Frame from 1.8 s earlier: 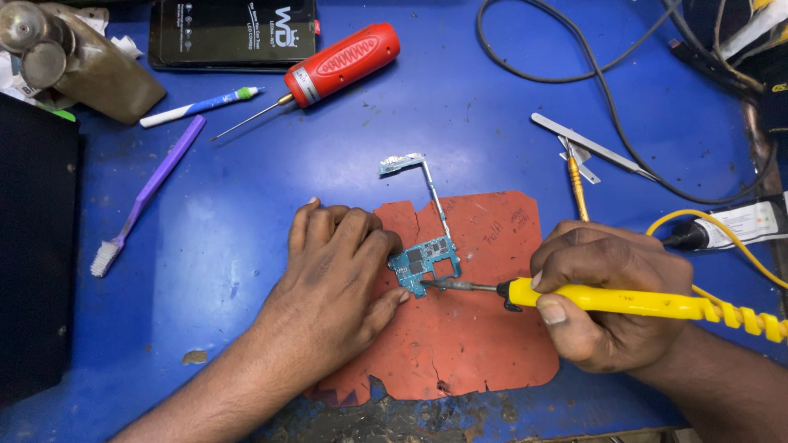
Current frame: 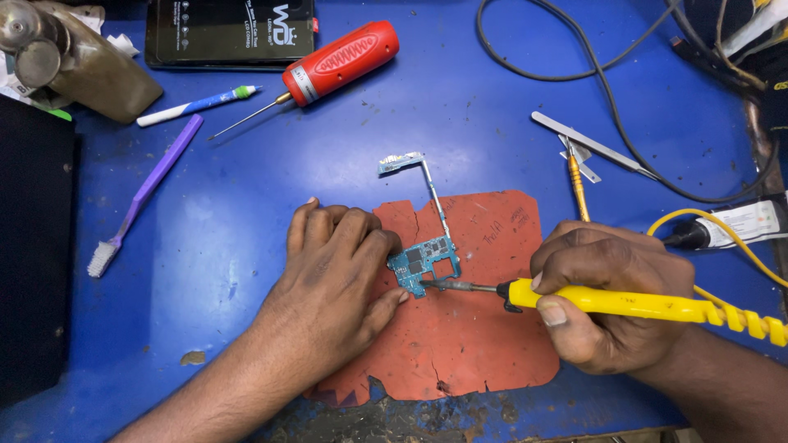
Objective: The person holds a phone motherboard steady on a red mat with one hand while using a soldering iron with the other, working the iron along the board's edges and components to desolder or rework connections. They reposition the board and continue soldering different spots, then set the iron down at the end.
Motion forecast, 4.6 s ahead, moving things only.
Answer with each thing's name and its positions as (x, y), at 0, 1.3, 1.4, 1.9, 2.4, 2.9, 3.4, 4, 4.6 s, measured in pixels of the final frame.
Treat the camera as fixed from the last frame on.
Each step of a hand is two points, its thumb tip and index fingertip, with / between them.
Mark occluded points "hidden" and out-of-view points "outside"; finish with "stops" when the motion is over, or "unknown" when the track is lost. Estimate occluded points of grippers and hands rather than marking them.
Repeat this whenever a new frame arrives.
yellow soldering iron: (579, 298) (584, 297) (584, 297) (587, 300) (588, 296) (588, 296) (589, 295) (594, 303) (540, 289)
right hand: (543, 288)/(552, 274) (549, 288)/(556, 270) (550, 288)/(556, 270) (551, 288)/(560, 273) (551, 286)/(560, 268) (551, 287)/(560, 270) (553, 287)/(559, 269) (555, 293)/(563, 276) (513, 281)/(521, 266)

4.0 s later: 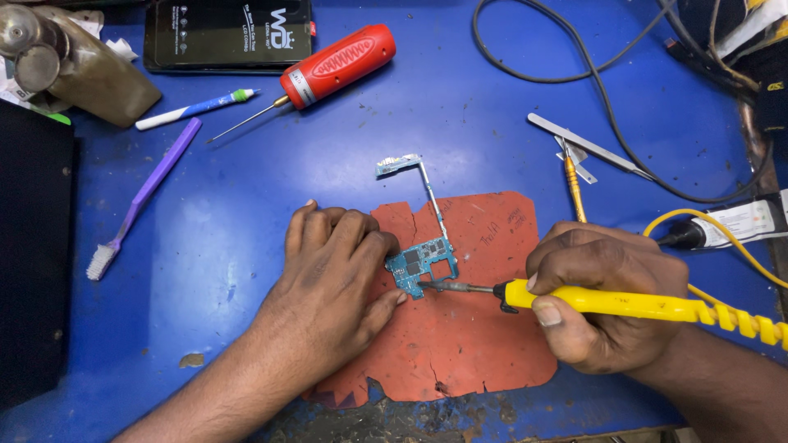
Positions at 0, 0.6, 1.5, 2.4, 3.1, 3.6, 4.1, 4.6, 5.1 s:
blue phone motherboard: (420, 258) (401, 255) (409, 266) (395, 283) (403, 305) (405, 294) (424, 286) (395, 276) (374, 253)
yellow soldering iron: (574, 299) (524, 287) (560, 306) (516, 329) (551, 369) (574, 354) (605, 346) (535, 322) (483, 287)
left hand: (396, 303)/(389, 245) (380, 296)/(373, 243) (386, 309)/(379, 251) (375, 324)/(370, 271) (380, 347)/(375, 294) (381, 339)/(373, 283) (402, 333)/(393, 277) (372, 319)/(364, 266) (354, 294)/(349, 242)
right hand: (537, 291)/(545, 273) (499, 279)/(506, 265) (524, 296)/(534, 278) (495, 316)/(502, 303) (518, 353)/(527, 339) (540, 340)/(547, 324) (567, 335)/(574, 318) (507, 312)/(514, 297) (463, 278)/(473, 263)

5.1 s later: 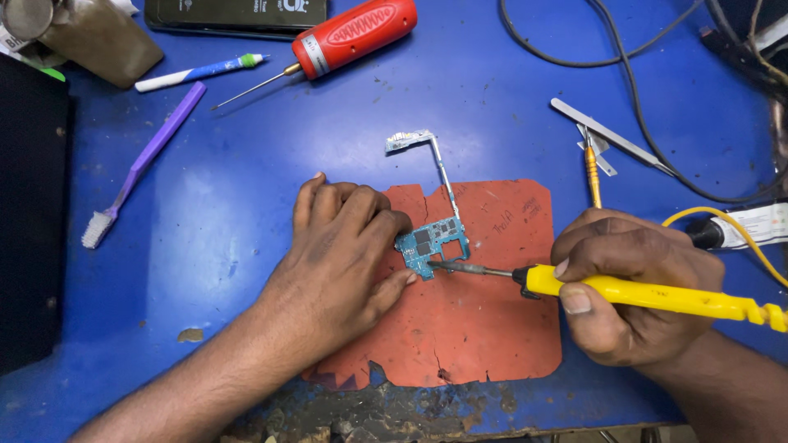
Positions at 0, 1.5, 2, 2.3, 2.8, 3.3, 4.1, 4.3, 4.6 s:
blue phone motherboard: (431, 239) (475, 254) (476, 264) (452, 267) (449, 256) (471, 252) (482, 264) stops
yellow soldering iron: (596, 289) (717, 318) (704, 337) (654, 337) (640, 318) (687, 319) (725, 343) stops
left hand: (403, 284)/(403, 224) (442, 304)/(442, 237) (443, 312)/(446, 248) (424, 313)/(424, 252) (420, 300)/(420, 241) (440, 298)/(440, 237) (449, 313)/(450, 248) stops
right hand: (568, 277)/(581, 259) (664, 302)/(679, 281) (658, 318)/(672, 301) (614, 319)/(630, 299) (607, 303)/(622, 287) (644, 305)/(657, 285) (673, 324)/(687, 306) (684, 327)/(696, 305) (681, 326)/(695, 308)

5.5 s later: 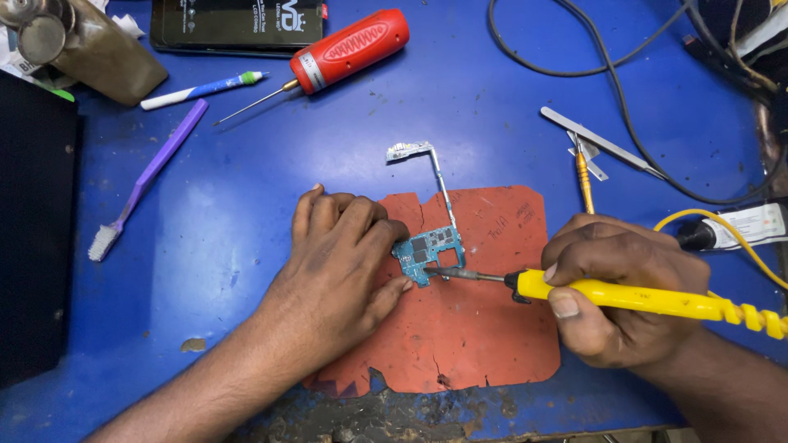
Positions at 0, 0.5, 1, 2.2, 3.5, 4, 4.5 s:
blue phone motherboard: (427, 247) (435, 247) (441, 248) (432, 244) (434, 242) (447, 247) (449, 248)
yellow soldering iron: (587, 292) (603, 292) (616, 295) (585, 285) (588, 284) (620, 298) (625, 300)
left hand: (401, 290)/(399, 232) (408, 291)/(407, 234) (415, 292)/(413, 235) (407, 285)/(405, 229) (410, 285)/(408, 230) (420, 292)/(419, 233) (421, 292)/(420, 233)
right hand: (559, 281)/(568, 264) (569, 280)/(579, 263) (581, 282)/(593, 267) (558, 277)/(570, 260) (561, 276)/(571, 259) (587, 288)/(597, 270) (590, 287)/(600, 268)

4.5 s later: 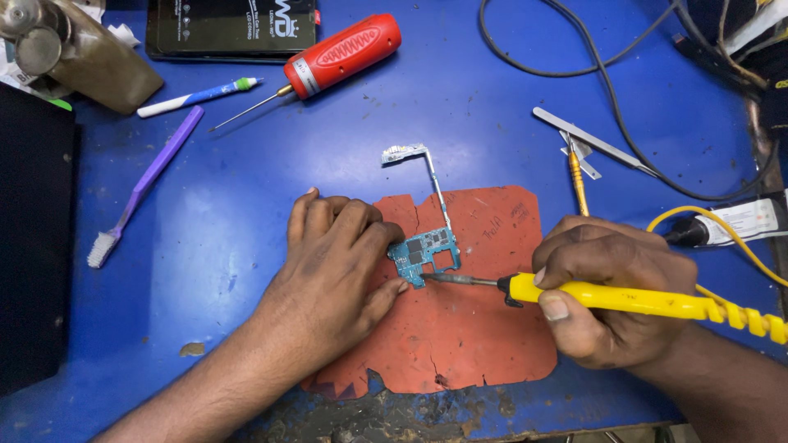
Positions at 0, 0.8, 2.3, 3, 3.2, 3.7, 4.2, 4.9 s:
blue phone motherboard: (424, 249) (415, 246) (411, 254) (398, 274) (378, 273) (381, 244) (337, 266) (338, 235)
yellow soldering iron: (579, 294) (556, 286) (575, 288) (585, 322) (551, 333) (530, 300) (551, 364) (479, 246)
left hand: (398, 292)/(395, 235) (392, 287)/(388, 233) (402, 314)/(381, 247) (372, 318)/(393, 224) (370, 323)/(363, 240) (368, 295)/(372, 216) (353, 309)/(339, 219) (328, 258)/(334, 207)
right hand: (547, 282)/(557, 265) (530, 276)/(540, 261) (546, 276)/(555, 258) (554, 307)/(564, 288) (523, 314)/(533, 297) (505, 284)/(516, 265) (526, 348)/(538, 320) (464, 240)/(474, 224)

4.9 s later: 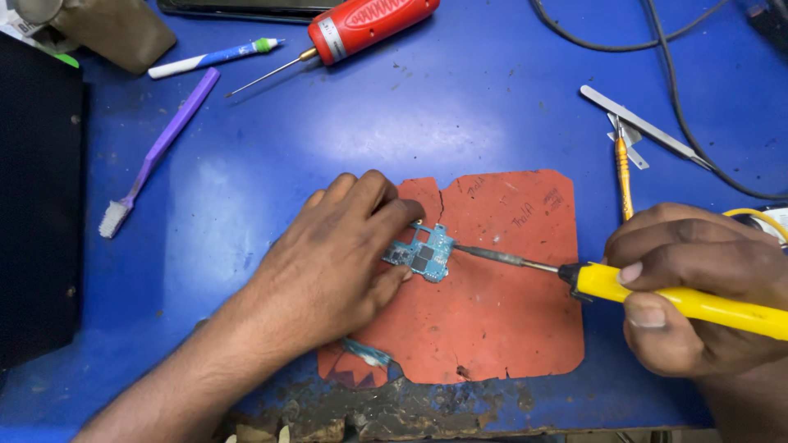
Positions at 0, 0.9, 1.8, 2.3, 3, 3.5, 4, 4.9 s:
blue phone motherboard: (416, 252) (441, 219) (534, 277) (480, 260) (465, 250) (462, 247) (454, 244) (454, 239)
yellow soldering iron: (654, 298) (625, 220) outside (725, 282) (673, 260) (665, 253) (641, 246) (643, 250)
left hand: (401, 281)/(413, 215) (435, 252)/(428, 193) (524, 323)/(519, 249) (475, 306)/(467, 241) (462, 293)/(454, 233) (458, 287)/(450, 218) (439, 279)/(437, 213) (440, 274)/(437, 211)
right hand: (628, 286)/(641, 262) (603, 210)/(614, 190) outside (694, 266)/(708, 243) (652, 247)/(661, 227) (643, 241)/(651, 222) (625, 235)/(634, 217) (627, 238)/(639, 219)

